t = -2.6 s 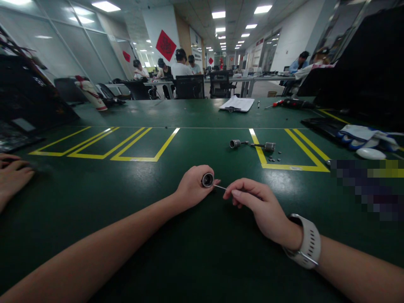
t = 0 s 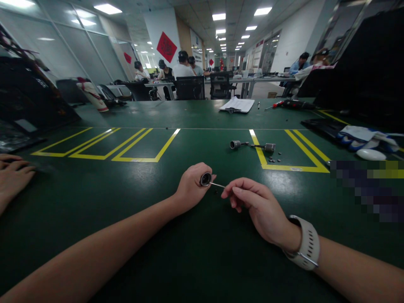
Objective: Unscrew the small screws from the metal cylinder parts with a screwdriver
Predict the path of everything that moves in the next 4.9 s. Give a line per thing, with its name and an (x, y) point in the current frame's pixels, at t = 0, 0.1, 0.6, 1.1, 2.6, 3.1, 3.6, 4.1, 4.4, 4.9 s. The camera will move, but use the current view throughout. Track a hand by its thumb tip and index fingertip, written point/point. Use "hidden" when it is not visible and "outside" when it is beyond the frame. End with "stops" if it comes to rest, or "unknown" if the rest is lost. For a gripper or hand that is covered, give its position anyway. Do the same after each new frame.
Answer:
purple-handled screwdriver: (235, 190) (235, 189) (234, 187) (236, 188) (240, 188) (244, 190) (246, 180) (238, 185) stops
right hand: (233, 188)/(226, 191) (234, 188)/(226, 191) (235, 186)/(228, 187) (235, 186)/(229, 189) (240, 185)/(235, 188) (245, 185)/(244, 190) (237, 180)/(236, 179) (230, 187)/(223, 183) stops

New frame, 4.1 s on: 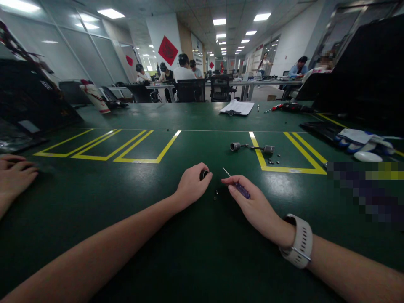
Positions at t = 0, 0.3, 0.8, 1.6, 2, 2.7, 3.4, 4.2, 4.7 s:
metal cylinder part: (204, 174) (207, 181) (209, 182) (201, 195) (179, 203) (217, 201) (223, 229) (232, 244) (230, 248)
purple-handled screwdriver: (238, 185) (238, 187) (237, 186) (217, 208) (234, 302) (312, 250) (321, 249) (318, 300) outside
small dark metal nut: hidden hidden hidden hidden hidden (293, 286) (293, 286) (233, 247) hidden
left hand: (211, 173)/(209, 176) (215, 180)/(210, 187) (218, 181)/(214, 186) (201, 201)/(206, 194) (181, 210)/(185, 199) (220, 212)/(221, 198) (223, 238)/(228, 216) (236, 257)/(238, 225) (235, 254)/(239, 235)
right hand: (230, 187)/(224, 184) (229, 189)/(223, 185) (229, 189)/(223, 185) (212, 224)/(208, 211) outside (291, 215)/(315, 261) (290, 222)/(330, 267) (293, 297)/outside outside

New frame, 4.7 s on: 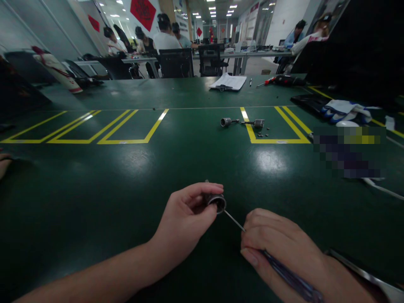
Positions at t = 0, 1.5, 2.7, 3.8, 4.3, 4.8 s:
metal cylinder part: (216, 203) (216, 199) (222, 205) (223, 203) (220, 201) (227, 202)
purple-handled screwdriver: (265, 254) (280, 208) (282, 250) (279, 251) (286, 246) (281, 238)
left hand: (221, 206)/(224, 192) (219, 200)/(222, 186) (228, 210)/(231, 191) (227, 212)/(230, 189) (223, 209)/(227, 189) (229, 213)/(232, 189)
right hand: (248, 252)/(244, 266) (260, 190)/(281, 220) (261, 246)/(253, 254) (260, 241)/(253, 256) (259, 233)/(264, 255) (258, 229)/(268, 253)

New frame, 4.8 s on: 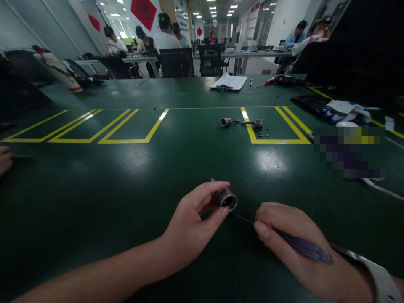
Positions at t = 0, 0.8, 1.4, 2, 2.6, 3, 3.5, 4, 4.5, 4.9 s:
metal cylinder part: (227, 199) (231, 206) (233, 213) (227, 205) (226, 203) (227, 203) (229, 207) (228, 206) (232, 210) (232, 211)
purple-handled screwdriver: (279, 235) (281, 241) (282, 239) (281, 233) (281, 241) (281, 242) (280, 236) (280, 236) (280, 243) (290, 240)
left hand: (229, 211)/(232, 187) (232, 220)/(236, 192) (234, 226)/(240, 202) (230, 216)/(233, 192) (229, 212)/(228, 197) (228, 212)/(229, 197) (230, 216)/(232, 200) (229, 215)/(232, 198) (231, 221)/(237, 204) (230, 221)/(237, 204)
right hand: (257, 226)/(267, 249) (258, 231)/(266, 254) (259, 228)/(266, 251) (253, 222)/(271, 253) (255, 233)/(276, 265) (254, 235)/(275, 263) (253, 226)/(268, 254) (254, 226)/(268, 253) (252, 234)/(265, 255) (259, 226)/(278, 255)

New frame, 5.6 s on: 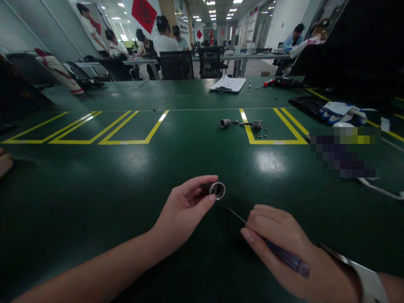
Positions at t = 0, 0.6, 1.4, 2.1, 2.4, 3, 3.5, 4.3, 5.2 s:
metal cylinder part: (217, 190) (222, 204) (220, 209) (213, 186) (210, 185) (223, 202) (222, 209) (220, 210) (221, 212)
purple-handled screwdriver: (266, 242) (268, 246) (263, 267) (281, 214) (284, 226) (278, 250) (273, 258) (267, 267) (265, 269)
left hand: (218, 197)/(220, 179) (224, 208)/(228, 191) (221, 208)/(229, 200) (218, 195)/(213, 178) (217, 193)/(210, 178) (226, 209)/(230, 190) (222, 206)/(234, 195) stops
right hand: (250, 233)/(254, 253) (251, 241)/(244, 252) (247, 249)/(239, 265) (258, 201)/(281, 229) (255, 215)/(276, 249) (258, 247)/(254, 261) (251, 249)/(246, 264) (248, 252)/(240, 267) (248, 250)/(238, 265)

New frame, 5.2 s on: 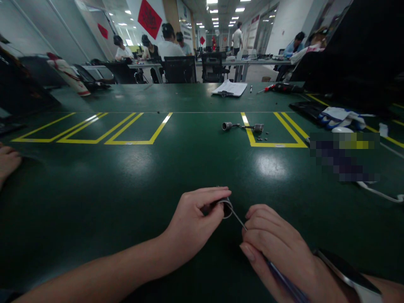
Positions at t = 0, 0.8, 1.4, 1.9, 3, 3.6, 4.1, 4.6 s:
metal cylinder part: (223, 208) (222, 206) (217, 199) (195, 159) (200, 153) stops
purple-handled screwdriver: (265, 258) (263, 260) (265, 260) (267, 197) (224, 155) (222, 157) (220, 152) (222, 153)
left hand: (222, 204)/(236, 194) (220, 205)/(231, 193) (219, 199)/(225, 187) (199, 168)/(202, 153) (208, 152)/(202, 154) stops
right hand: (249, 241)/(240, 255) (249, 245)/(241, 261) (252, 251)/(246, 266) (248, 198)/(245, 205) (215, 154)/(213, 158) (214, 155)/(211, 158) (219, 150)/(215, 151) (218, 152)/(213, 155)

